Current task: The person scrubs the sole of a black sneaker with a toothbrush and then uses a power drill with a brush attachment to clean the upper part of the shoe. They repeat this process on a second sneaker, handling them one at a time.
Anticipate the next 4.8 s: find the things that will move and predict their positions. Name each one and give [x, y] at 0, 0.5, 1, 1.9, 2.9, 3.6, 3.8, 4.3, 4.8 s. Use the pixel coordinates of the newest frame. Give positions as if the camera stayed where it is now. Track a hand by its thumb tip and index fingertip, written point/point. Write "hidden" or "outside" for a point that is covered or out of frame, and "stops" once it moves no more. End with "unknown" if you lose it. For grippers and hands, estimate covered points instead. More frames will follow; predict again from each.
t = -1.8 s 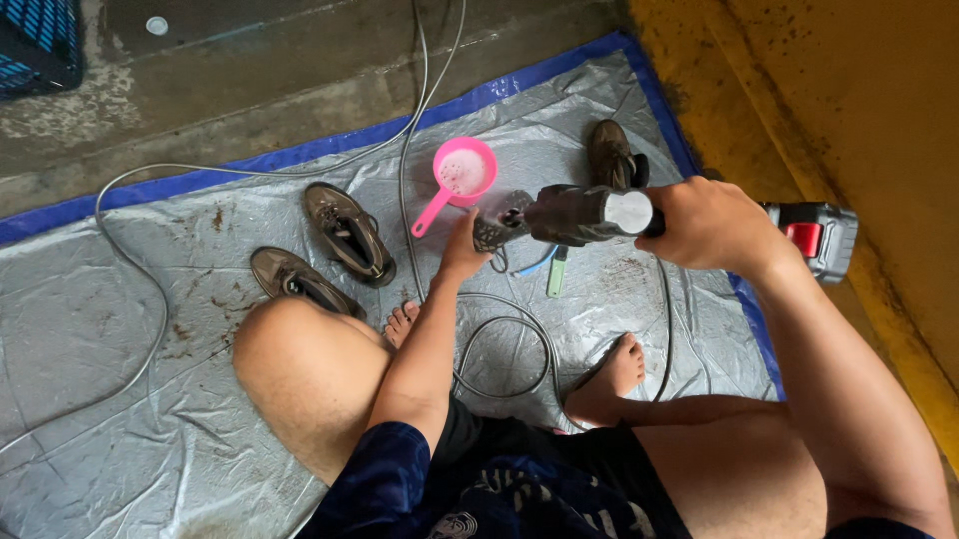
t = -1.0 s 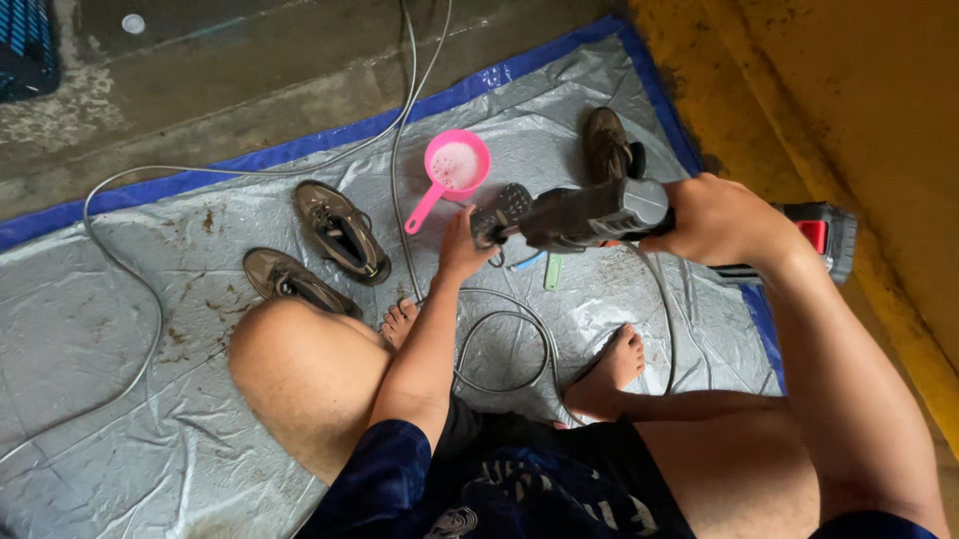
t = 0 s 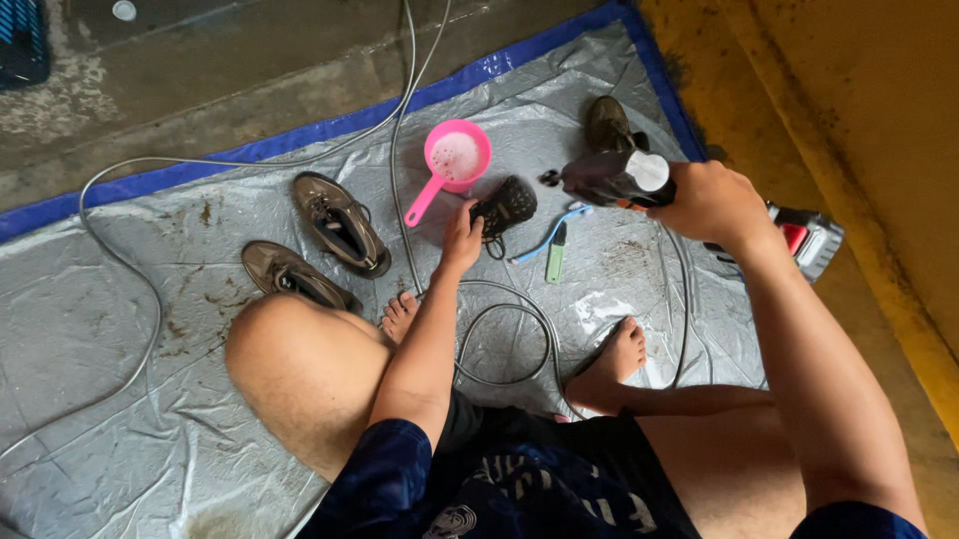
black cordless pressure washer gun: [667, 192] [676, 210] [665, 223] [676, 202] [622, 207] [603, 242] [612, 250] [602, 259] [599, 256]
brown sneaker with black sole: [503, 207] [501, 206] [498, 209] [503, 231] [495, 211] [505, 214] stops
left hand: [481, 216]/[477, 196] [495, 234]/[476, 198] [498, 245]/[469, 199] [509, 289]/[507, 238] [488, 214]/[446, 207] [514, 237]/[482, 223] [513, 234]/[479, 223] [510, 239]/[476, 221] [514, 243]/[482, 219]
right hand: [640, 214]/[662, 193] [640, 228]/[678, 213] [640, 246]/[681, 232] [669, 222]/[677, 195] [612, 226]/[625, 193] [593, 240]/[596, 248] [604, 249]/[605, 257] [590, 253]/[594, 273] [518, 224]/[531, 230]

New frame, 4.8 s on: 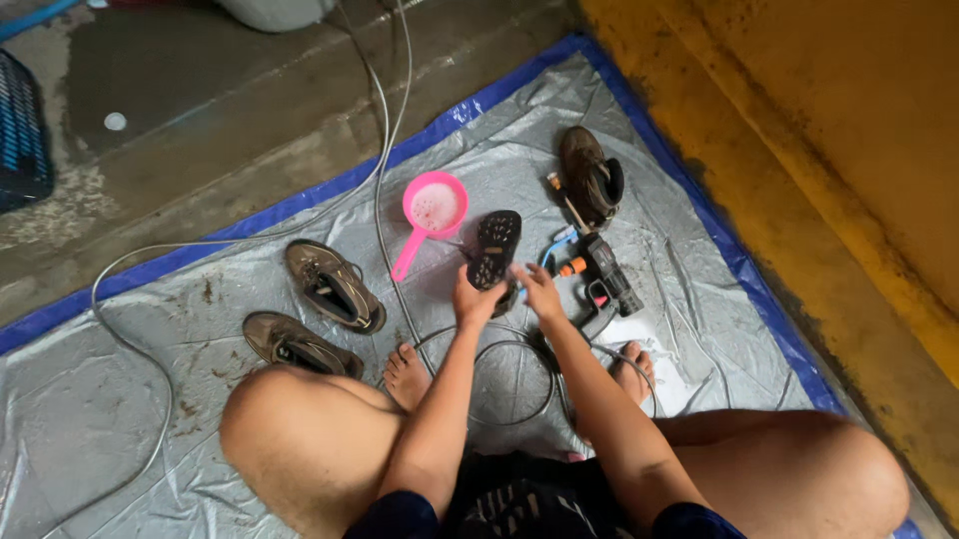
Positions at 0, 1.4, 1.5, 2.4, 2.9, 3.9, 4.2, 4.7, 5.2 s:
brown sneaker with black sole: [494, 252] [454, 245] [448, 252] [382, 285] [377, 290] [352, 265] [349, 251] [342, 215] [339, 193]
brown sneaker with black sole: [334, 286] [334, 286] [334, 286] [322, 283] [327, 282] [279, 227] [276, 215] stops
brown sneaker with black sole: [300, 347] [300, 347] [300, 347] [300, 347] [297, 351] [247, 279] [240, 261] [242, 251] [242, 251]
left hand: [509, 283]/[475, 262] [448, 252]/[425, 237] [439, 260]/[428, 248] [367, 302]/[344, 305] [355, 312]/[313, 323] [285, 259]/[276, 260] [296, 249]/[273, 243] [364, 209]/[356, 220] [338, 207]/[331, 200]
right hand: [510, 263]/[526, 265] [484, 276]/[514, 221] [475, 288]/[506, 224] [405, 316]/[416, 283] [401, 317]/[412, 286] [372, 297]/[380, 266] [367, 281]/[376, 250] [371, 251]/[374, 222] [350, 252]/[347, 206]

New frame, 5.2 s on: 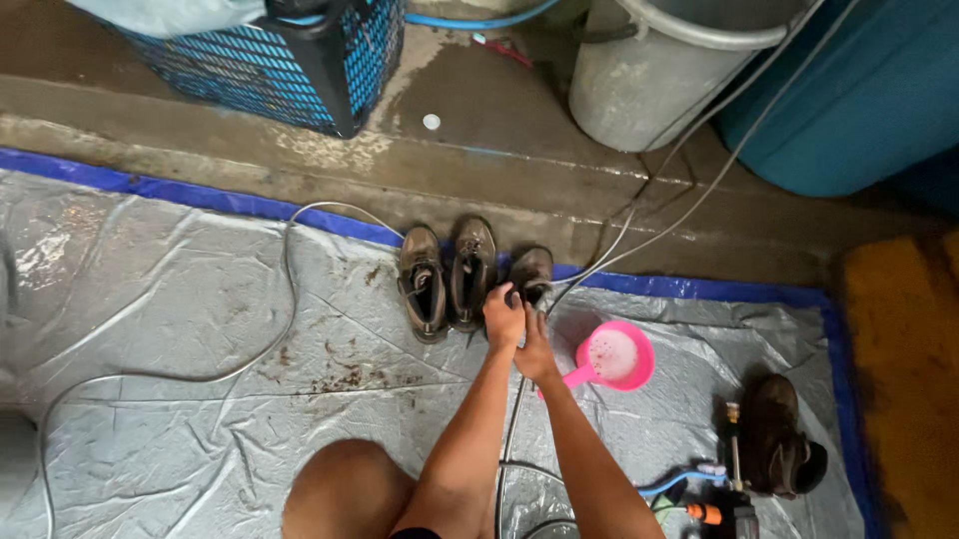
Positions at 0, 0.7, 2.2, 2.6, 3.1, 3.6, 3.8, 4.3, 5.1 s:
brown sneaker with black sole: [529, 284] [501, 282] stops
brown sneaker with black sole: [778, 436] [778, 436] [742, 385] [621, 397] [597, 413] [603, 418] [604, 420] [633, 423] [624, 415]
left hand: [514, 290]/[512, 280] [596, 392]/[594, 353] [761, 433]/[739, 370] [628, 422]/[625, 407] [605, 418]/[592, 402] [601, 444]/[614, 426] [602, 424]/[610, 417] [608, 400]/[610, 388] [618, 404]/[618, 391]
right hand: [501, 339]/[525, 298] [634, 448]/[643, 438] [699, 436]/[716, 436] [572, 459]/[600, 442] [574, 458]/[582, 447] [601, 472]/[602, 464] [606, 476]/[609, 466] [655, 475]/[665, 473] [667, 504]/[677, 512]

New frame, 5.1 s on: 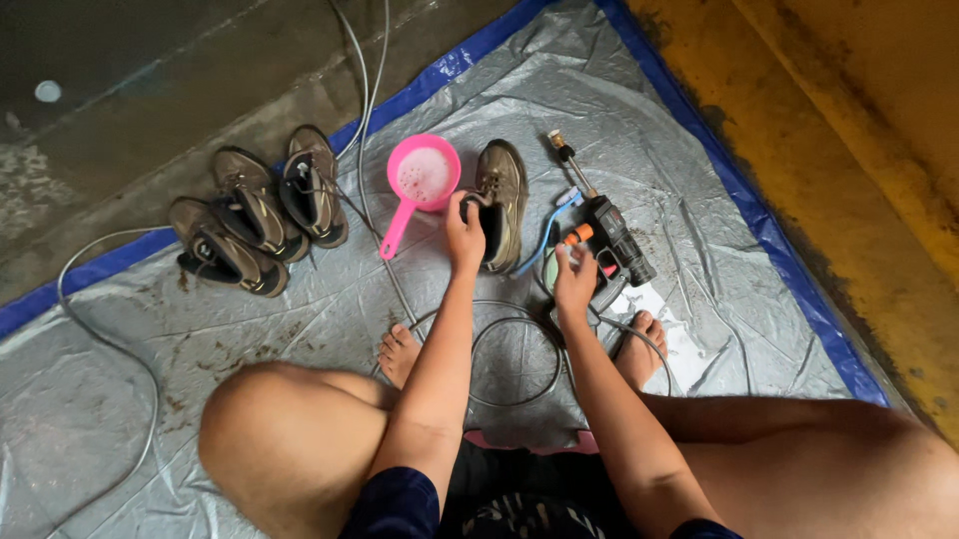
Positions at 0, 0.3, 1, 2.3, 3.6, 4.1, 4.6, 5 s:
black cordless pressure washer gun: [611, 252] [611, 252] [610, 259] [577, 227] [658, 277] [648, 276] [637, 277] [663, 221]
left hand: [472, 199]/[466, 189] [505, 204]/[499, 194] [594, 281]/[600, 278] [510, 215]/[500, 204] [489, 200]/[504, 188] [491, 226]/[500, 194] [493, 203]/[511, 186] [498, 210]/[508, 195]
right hand: [560, 242]/[575, 241] [578, 266]/[586, 266] [594, 283]/[616, 293] [581, 247]/[569, 216] [675, 303]/[640, 257] [664, 302]/[627, 258] [652, 305]/[617, 262] [643, 253]/[672, 243]

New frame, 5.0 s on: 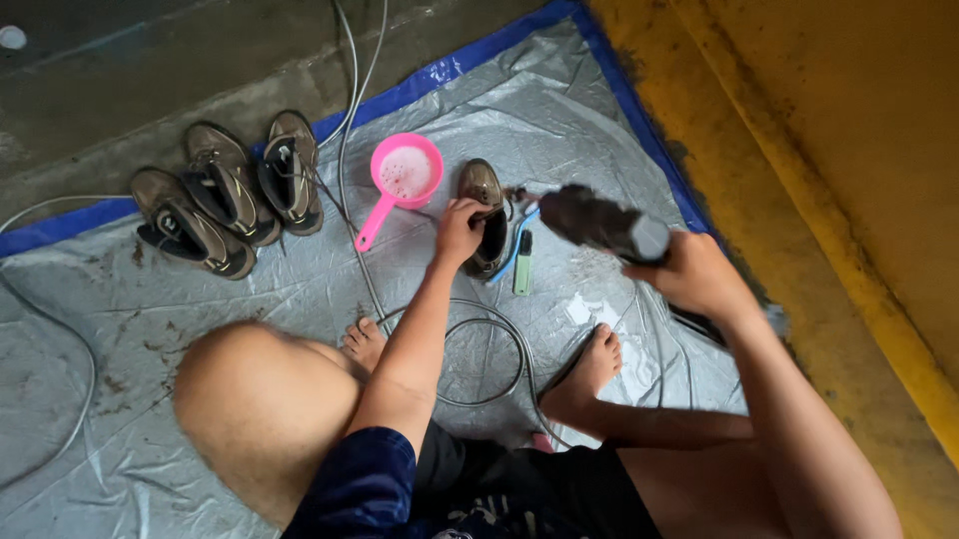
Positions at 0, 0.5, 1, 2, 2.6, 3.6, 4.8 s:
black cordless pressure washer gun: [644, 243] [645, 235] [696, 296] [714, 311] [676, 305] [639, 297] [639, 296]
left hand: [480, 220]/[492, 206] [484, 204]/[486, 203] [509, 282]/[524, 210] [519, 281]/[531, 213] [513, 266]/[527, 209] [500, 261]/[514, 201] [494, 262]/[504, 198]
right hand: [625, 272]/[650, 264] [630, 263]/[644, 253] [700, 319]/[697, 303] [721, 332]/[701, 297] [670, 334]/[654, 280] [642, 321]/[618, 287] [646, 320]/[613, 280]

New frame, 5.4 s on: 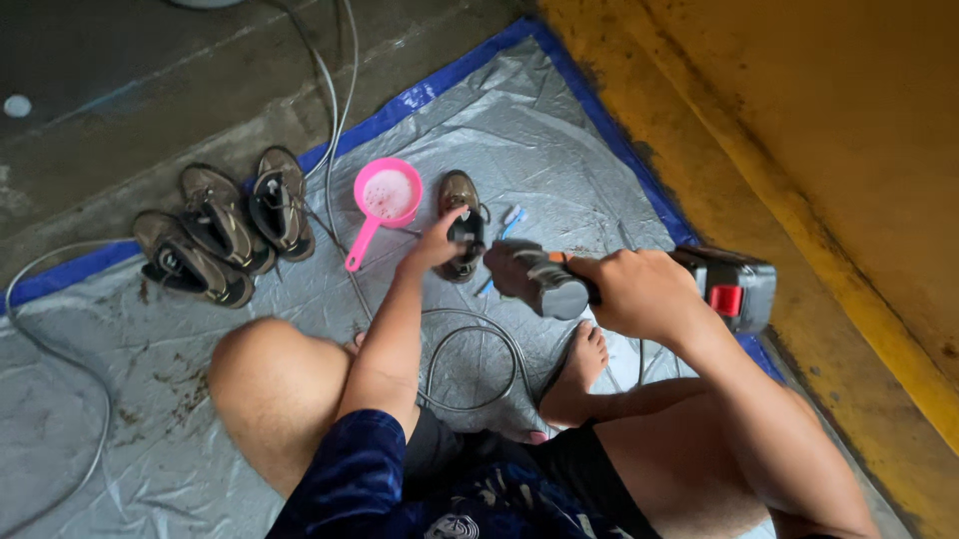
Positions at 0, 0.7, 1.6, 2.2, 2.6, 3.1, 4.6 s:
black cordless pressure washer gun: [592, 283] [596, 271] [574, 274] [542, 288] [530, 307] [523, 304] [560, 290]
left hand: [469, 253]/[468, 206] [450, 243]/[458, 217] [471, 273]/[465, 217] [477, 270]/[475, 214] [474, 266]/[475, 217] [470, 264]/[473, 216] [473, 229]/[461, 236]
right hand: [600, 304]/[572, 274] [602, 290]/[570, 256] [581, 288]/[549, 268] [563, 302]/[545, 288] [540, 316]/[535, 309] [534, 317]/[523, 306] [580, 319]/[557, 284]

